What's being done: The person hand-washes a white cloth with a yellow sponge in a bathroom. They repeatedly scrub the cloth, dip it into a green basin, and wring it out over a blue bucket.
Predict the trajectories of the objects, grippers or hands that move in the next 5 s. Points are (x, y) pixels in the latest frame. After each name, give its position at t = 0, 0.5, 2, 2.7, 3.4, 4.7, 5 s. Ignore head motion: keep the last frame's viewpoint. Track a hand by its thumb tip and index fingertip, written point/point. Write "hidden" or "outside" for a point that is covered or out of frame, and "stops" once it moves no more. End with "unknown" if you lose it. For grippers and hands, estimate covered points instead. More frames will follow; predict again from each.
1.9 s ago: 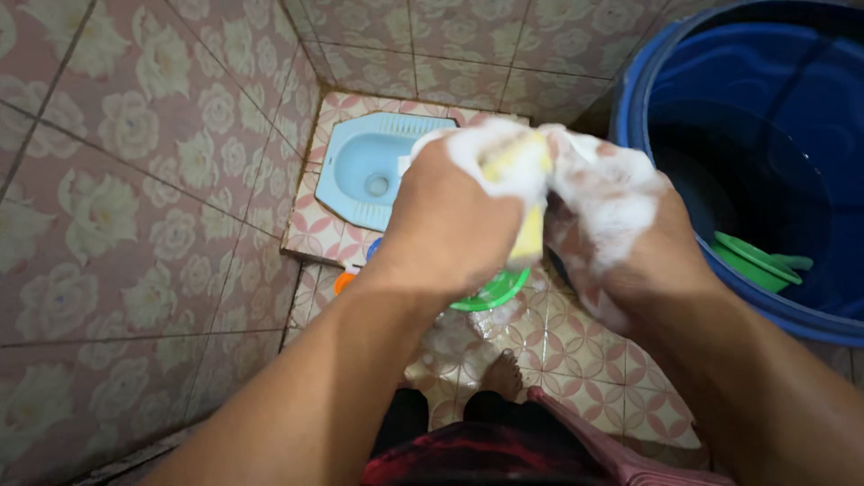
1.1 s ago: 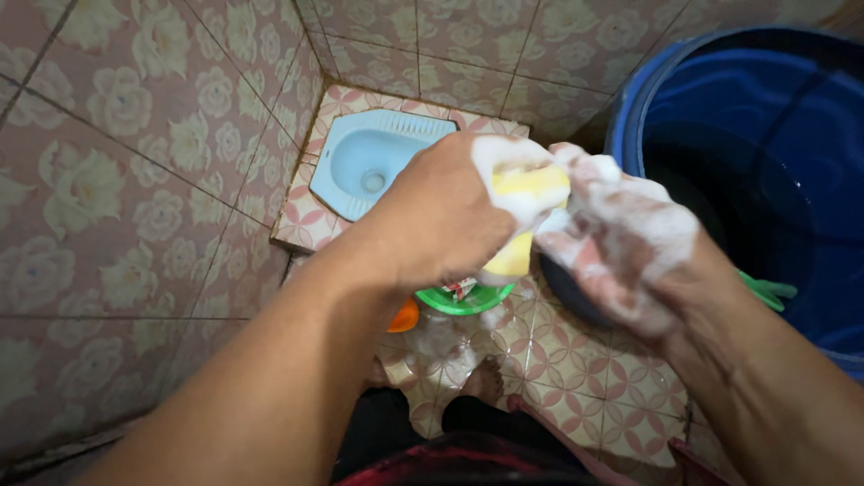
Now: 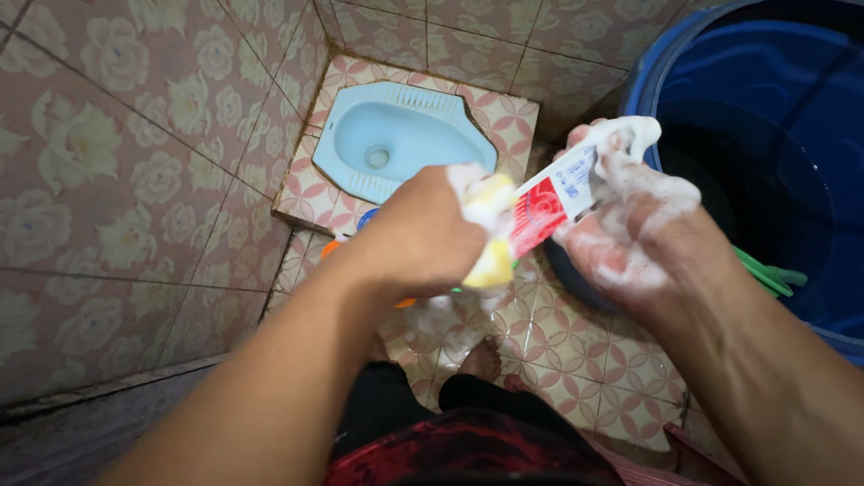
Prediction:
yellow sponge: (491, 229) (498, 180) (343, 179) (438, 177) (552, 133) (543, 136) (549, 124)
red and white toothpaste tube: (560, 192) (469, 263) (458, 236) stops
red and white toothpaste tube: (451, 241) (451, 241) (451, 241) (506, 151) (465, 77) (540, 66) (555, 70)
left hand: (485, 222)/(492, 210) (469, 181)/(489, 161) (343, 146)/(331, 139) (443, 132)/(447, 146) (529, 158)/(537, 104) (532, 160)/(545, 133) (565, 155)/(569, 113)
right hand: (616, 150)/(593, 149) (506, 184)/(480, 173) (530, 207)/(518, 218) (579, 176)/(567, 185) (572, 146)/(555, 142) (668, 93)/(605, 135) (685, 73)/(631, 118)

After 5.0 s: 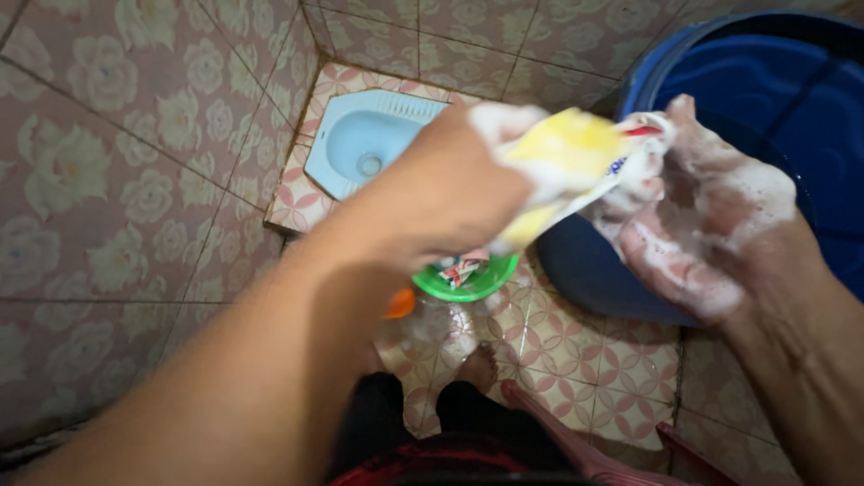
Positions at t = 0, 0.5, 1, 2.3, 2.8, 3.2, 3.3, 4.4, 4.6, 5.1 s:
yellow sponge: (556, 159) (527, 188) (573, 188) (600, 188) (651, 163) (680, 107) (683, 127) (678, 222) (663, 221) (647, 201)
red and white toothpaste tube: (607, 165) (611, 169) hidden (653, 147) (704, 135) hidden hidden hidden (675, 198) (671, 202)
left hand: (575, 193)/(576, 147) (564, 215)/(564, 182) (542, 213)/(567, 186) (568, 200)/(606, 133) (596, 202)/(614, 95) (655, 165)/(679, 54) (667, 166)/(707, 64) (654, 256)/(651, 170) (638, 251)/(648, 183) (623, 237)/(658, 149)
right hand: (693, 104)/(637, 147) (727, 82)/(675, 119) (631, 136)/(587, 179) (643, 147)/(605, 153) (691, 106)/(661, 116) (698, 127)/(629, 131) (709, 116)/(627, 121) (669, 184)/(623, 194) (702, 163)/(664, 142) (738, 168)/(676, 175)

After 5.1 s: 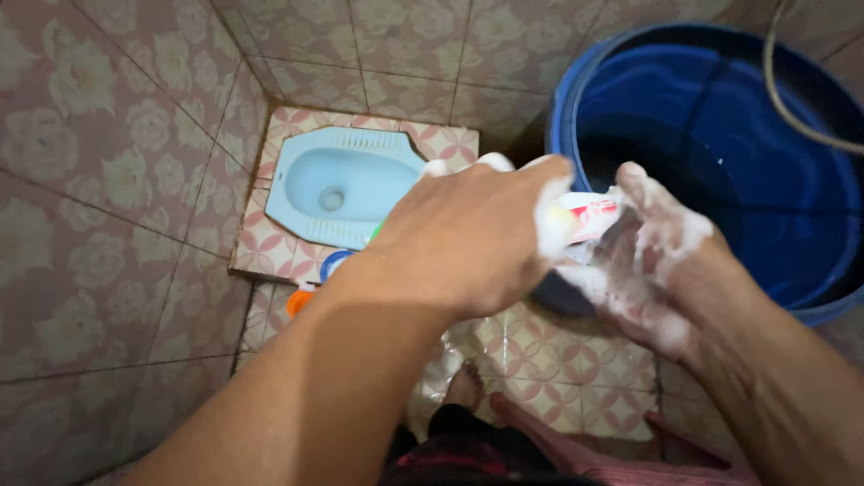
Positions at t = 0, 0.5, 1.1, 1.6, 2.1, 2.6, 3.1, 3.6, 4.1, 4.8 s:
yellow sponge: (558, 219) (518, 216) (533, 253) (540, 270) (541, 277) (543, 273) (519, 254) (506, 238) (512, 214) (550, 183)
red and white toothpaste tube: (587, 213) (564, 215) (588, 232) hidden hidden hidden (579, 240) (548, 220) (570, 193) (589, 161)
left hand: (542, 253)/(559, 173) (489, 248)/(491, 175) (538, 246)/(512, 200) (575, 230)/(584, 177) (550, 258)/(576, 217) (547, 272)/(588, 267) (515, 266)/(547, 218) (496, 250)/(493, 203) (504, 231)/(485, 194) (554, 206)/(543, 132)
right hand: (634, 179)/(588, 189) (608, 165)/(598, 190) (619, 150)/(580, 187) (592, 182)/(572, 213) (603, 159)/(566, 204) (561, 203)/(549, 218) (580, 249)/(547, 217) (556, 181)/(543, 198) (563, 202)/(550, 204) (589, 175)/(567, 164)

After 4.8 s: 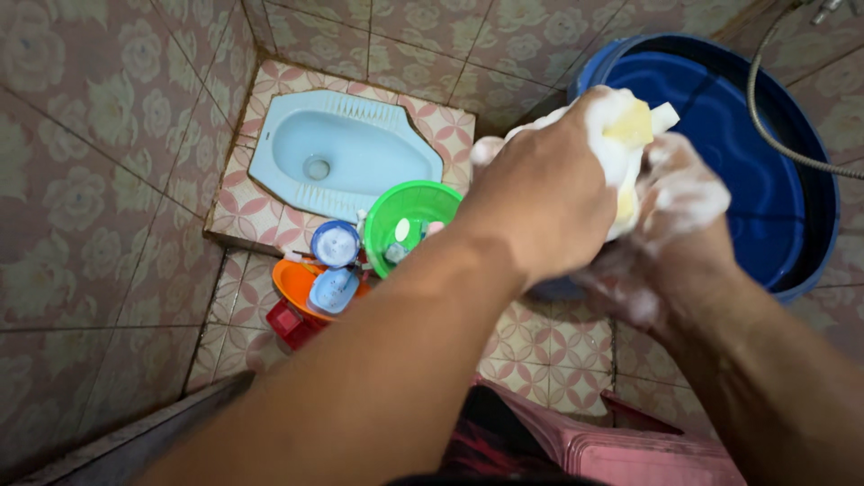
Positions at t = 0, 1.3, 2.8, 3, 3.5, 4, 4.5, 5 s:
yellow sponge: (625, 149) (608, 128) (704, 162) (668, 194) (678, 133) (651, 168) (662, 145) (643, 158)
red and white toothpaste tube: (648, 135) (583, 237) hidden (704, 176) (696, 160) (689, 145) (693, 122) (672, 151)
left hand: (630, 170)/(622, 97) (580, 136)/(604, 78) (692, 164)/(691, 115) (660, 188)/(690, 138) (675, 147)/(695, 86) (639, 155)/(650, 146) (655, 162)/(671, 131) (655, 167)/(679, 138)
right hand: (646, 149)/(623, 137) (599, 181)/(582, 163) (770, 52)/(687, 74) (817, 28)/(716, 60) (731, 30)/(673, 50) (776, 51)/(764, 93) (717, 33)/(666, 57) (761, 20)/(713, 37)

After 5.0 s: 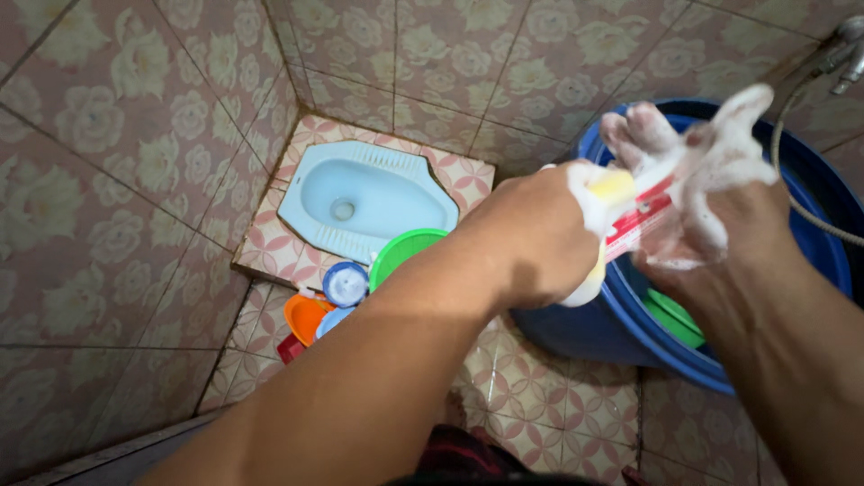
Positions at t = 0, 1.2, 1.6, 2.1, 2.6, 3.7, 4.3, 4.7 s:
yellow sponge: (603, 216) (614, 132) (632, 163) (658, 158) (591, 164) (593, 163) (619, 142) (598, 202)
red and white toothpaste tube: (644, 209) hidden hidden hidden (622, 159) (620, 177) (632, 174) (639, 172)
left hand: (612, 226)/(638, 199) (591, 178)/(565, 91) (610, 202)/(628, 117) (650, 204)/(649, 132) (584, 178)/(583, 127) (592, 189)/(597, 148) (608, 177)/(604, 125) (602, 219)/(626, 201)
right hand: (716, 94)/(676, 107) (665, 170)/(666, 173) (645, 162)/(650, 149) (687, 193)/(688, 152) (631, 141)/(610, 144) (704, 194)/(684, 127) (658, 163)/(646, 132) (697, 197)/(672, 148)

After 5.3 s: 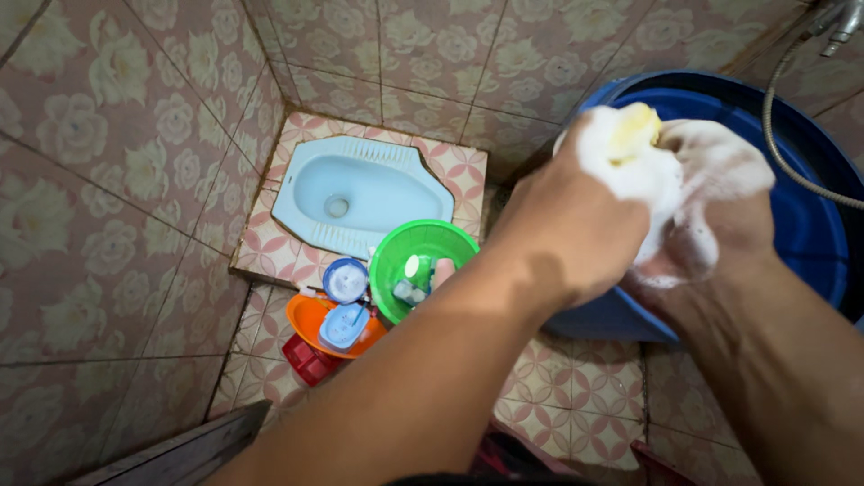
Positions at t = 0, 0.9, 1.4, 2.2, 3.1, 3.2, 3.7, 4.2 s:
yellow sponge: (635, 146) (610, 110) (599, 132) (572, 165) (567, 140) (583, 152) (623, 184) (603, 150)
red and white toothpaste tube: hidden hidden (629, 130) (569, 272) (634, 244) (627, 248) (617, 149) (653, 129)
left hand: (666, 168)/(646, 118) (582, 145)/(587, 79) (573, 196)/(561, 138) (561, 169)/(574, 143) (599, 148)/(621, 145) (603, 152)/(623, 146) (584, 191)/(602, 185) (621, 148)/(630, 123)
right hand: (688, 156)/(678, 144) (616, 181)/(612, 163) (675, 151)/(658, 120) (550, 230)/(538, 216) (597, 189)/(574, 195) (594, 187)/(571, 196) (664, 133)/(620, 141) (659, 135)/(623, 131)

